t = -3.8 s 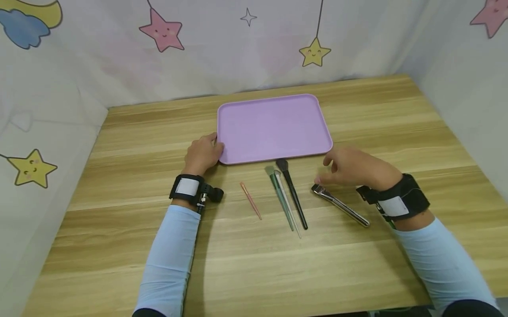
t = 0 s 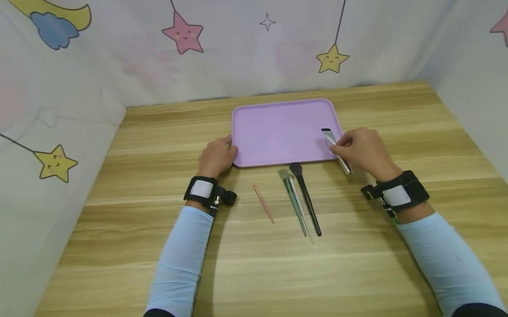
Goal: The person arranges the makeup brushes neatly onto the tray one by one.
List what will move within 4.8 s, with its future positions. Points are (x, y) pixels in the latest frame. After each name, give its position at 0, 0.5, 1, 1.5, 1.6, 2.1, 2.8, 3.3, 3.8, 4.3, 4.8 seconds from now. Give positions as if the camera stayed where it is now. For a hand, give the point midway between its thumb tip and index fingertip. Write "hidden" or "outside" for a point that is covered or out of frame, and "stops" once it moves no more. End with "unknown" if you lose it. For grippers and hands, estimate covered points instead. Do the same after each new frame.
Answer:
silver flat makeup brush: (337, 151) (335, 145) (334, 141) (333, 141) (333, 141) (333, 140) (333, 133) stops
right hand: (328, 150) (327, 144) (327, 141) (326, 140) (326, 140) (334, 152) (329, 141) (320, 145) (317, 151) (312, 160) (309, 166)

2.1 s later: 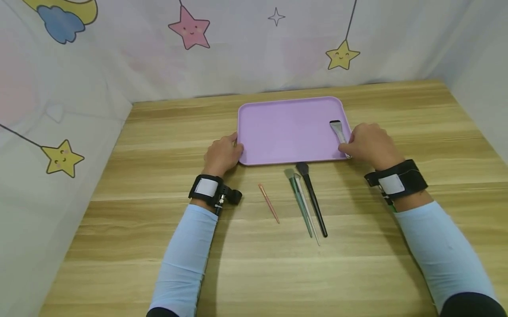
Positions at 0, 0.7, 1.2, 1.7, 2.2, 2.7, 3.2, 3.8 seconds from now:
right hand: (342, 152) (338, 141) (328, 144) (325, 150) (319, 159) (316, 166) (313, 171) (311, 176)

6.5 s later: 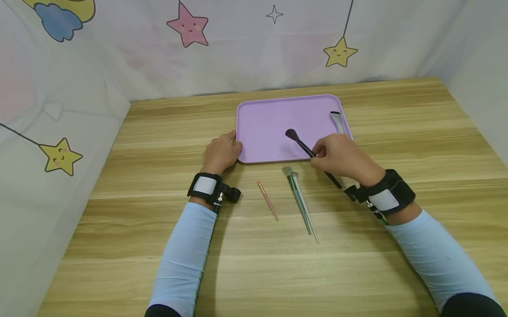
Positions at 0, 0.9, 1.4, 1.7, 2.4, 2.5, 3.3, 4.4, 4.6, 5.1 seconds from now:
black fluffy makeup brush: (314, 158) (320, 141) (325, 135) (323, 133) (322, 131) (322, 131) (322, 132) (320, 127) stops
right hand: (308, 160) (313, 144) (317, 138) (317, 136) (316, 134) (316, 134) (315, 133) (320, 145) (316, 143) (306, 145)

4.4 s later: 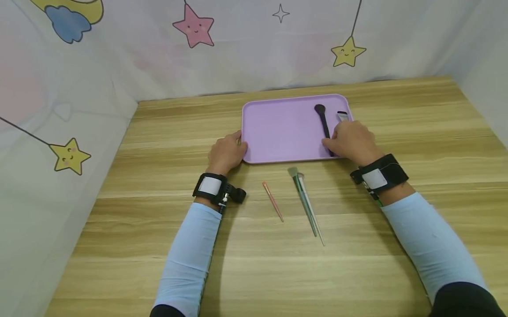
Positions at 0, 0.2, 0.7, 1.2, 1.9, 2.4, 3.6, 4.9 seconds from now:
thin white makeup brush: (312, 209) (312, 209) (312, 209) (312, 209) (312, 209) (312, 209) (312, 209) (319, 200)
right hand: (326, 147) (322, 144) (311, 147) (309, 153) (307, 161) (307, 167) (307, 186) (313, 190)

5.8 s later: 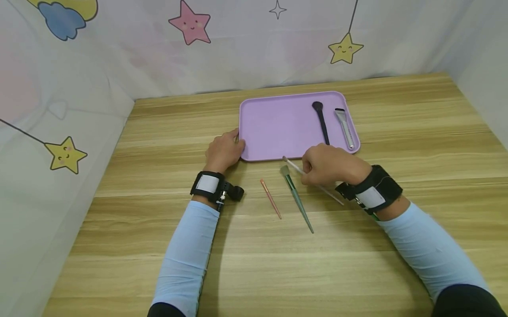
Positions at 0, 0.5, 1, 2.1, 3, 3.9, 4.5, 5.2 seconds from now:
thin white makeup brush: (313, 180) (307, 170) (305, 157) (308, 150) (309, 145) (305, 141) (304, 138) (303, 137)
right hand: (305, 178) (298, 166) (296, 154) (298, 145) (300, 137) (297, 135) (297, 133) (306, 145)

